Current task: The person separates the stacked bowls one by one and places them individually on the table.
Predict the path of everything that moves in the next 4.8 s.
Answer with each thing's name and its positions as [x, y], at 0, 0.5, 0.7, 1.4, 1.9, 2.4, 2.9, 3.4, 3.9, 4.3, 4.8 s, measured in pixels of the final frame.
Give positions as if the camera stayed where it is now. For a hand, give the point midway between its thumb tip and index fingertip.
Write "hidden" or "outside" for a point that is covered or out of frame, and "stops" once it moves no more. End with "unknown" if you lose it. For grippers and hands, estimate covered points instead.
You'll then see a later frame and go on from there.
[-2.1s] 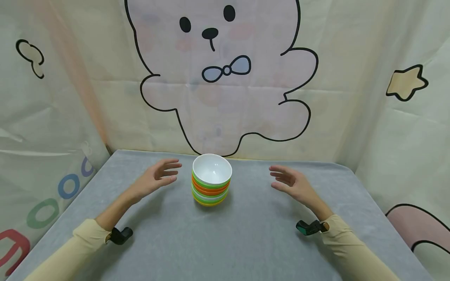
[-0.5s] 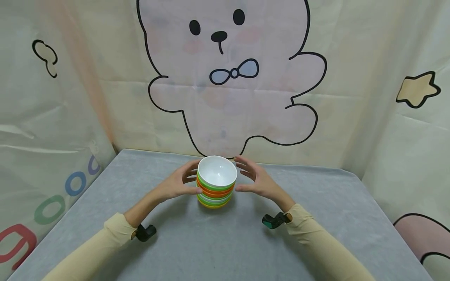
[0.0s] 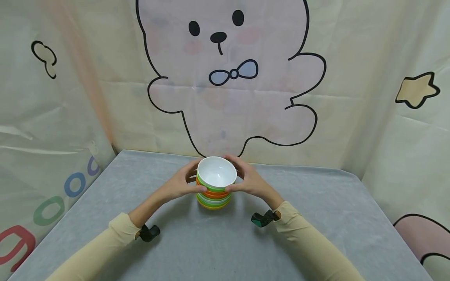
white bowl: [217, 172] [217, 172] [217, 171] [221, 166] [240, 158] [260, 161] [257, 168] stops
right hand: [226, 171] [223, 172] [223, 172] [227, 166] [247, 159] [266, 163] [264, 170] [261, 170] stops

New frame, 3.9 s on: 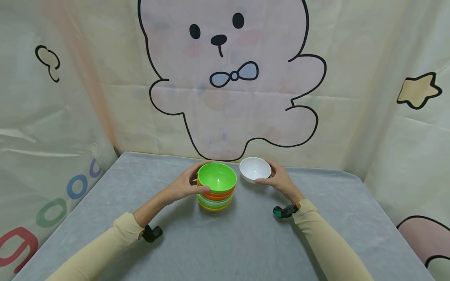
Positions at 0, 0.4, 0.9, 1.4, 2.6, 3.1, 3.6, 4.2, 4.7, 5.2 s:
right hand: [261, 171] [259, 171] [259, 172] [275, 170] [272, 173] [258, 172] [248, 171] [243, 172] [239, 172] [229, 175]

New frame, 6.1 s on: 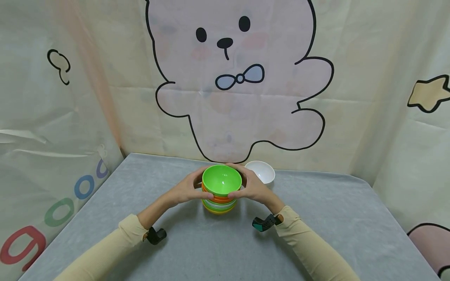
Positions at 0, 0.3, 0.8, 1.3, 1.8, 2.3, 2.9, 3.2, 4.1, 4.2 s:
green bowl: [222, 180] [223, 179] [226, 174] [238, 168] [249, 169] [262, 170] [276, 173] [283, 175] [301, 181] [302, 181]
right hand: [228, 179] [229, 179] [232, 174] [245, 169] [255, 170] [269, 170] [283, 175] [291, 177] [309, 181] [310, 182]

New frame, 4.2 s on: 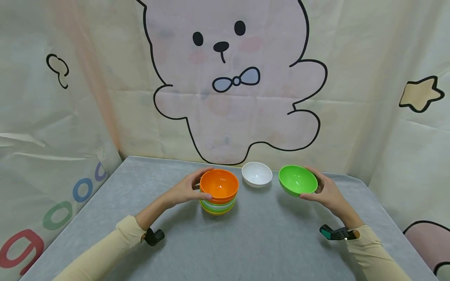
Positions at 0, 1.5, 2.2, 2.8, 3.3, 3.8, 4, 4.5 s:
right hand: [306, 182] [299, 178] [298, 179] [307, 178] [316, 175] [318, 177] [316, 177] [305, 180]

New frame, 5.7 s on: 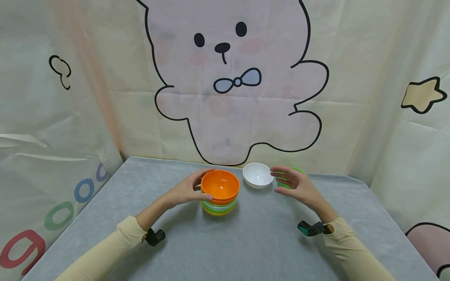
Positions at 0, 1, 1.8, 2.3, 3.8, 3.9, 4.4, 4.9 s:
orange bowl: [221, 186] [221, 186] [221, 186] [221, 186] [221, 185] [221, 185] [225, 178] [237, 168]
right hand: [278, 181] [252, 181] [239, 185] [234, 185] [226, 185] [227, 185] [231, 177] [243, 168]

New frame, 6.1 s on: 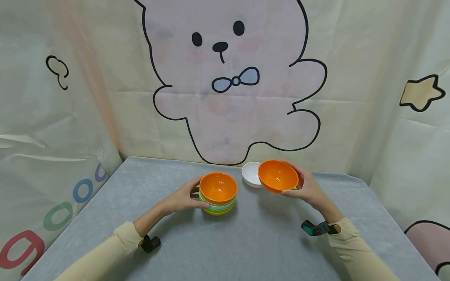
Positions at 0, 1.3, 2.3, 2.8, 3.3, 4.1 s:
orange bowl: [278, 176] [305, 187] [331, 190] [333, 190] [331, 186] [329, 184]
right hand: [284, 176] [312, 188] [340, 191] [341, 190] [339, 187] [336, 184]

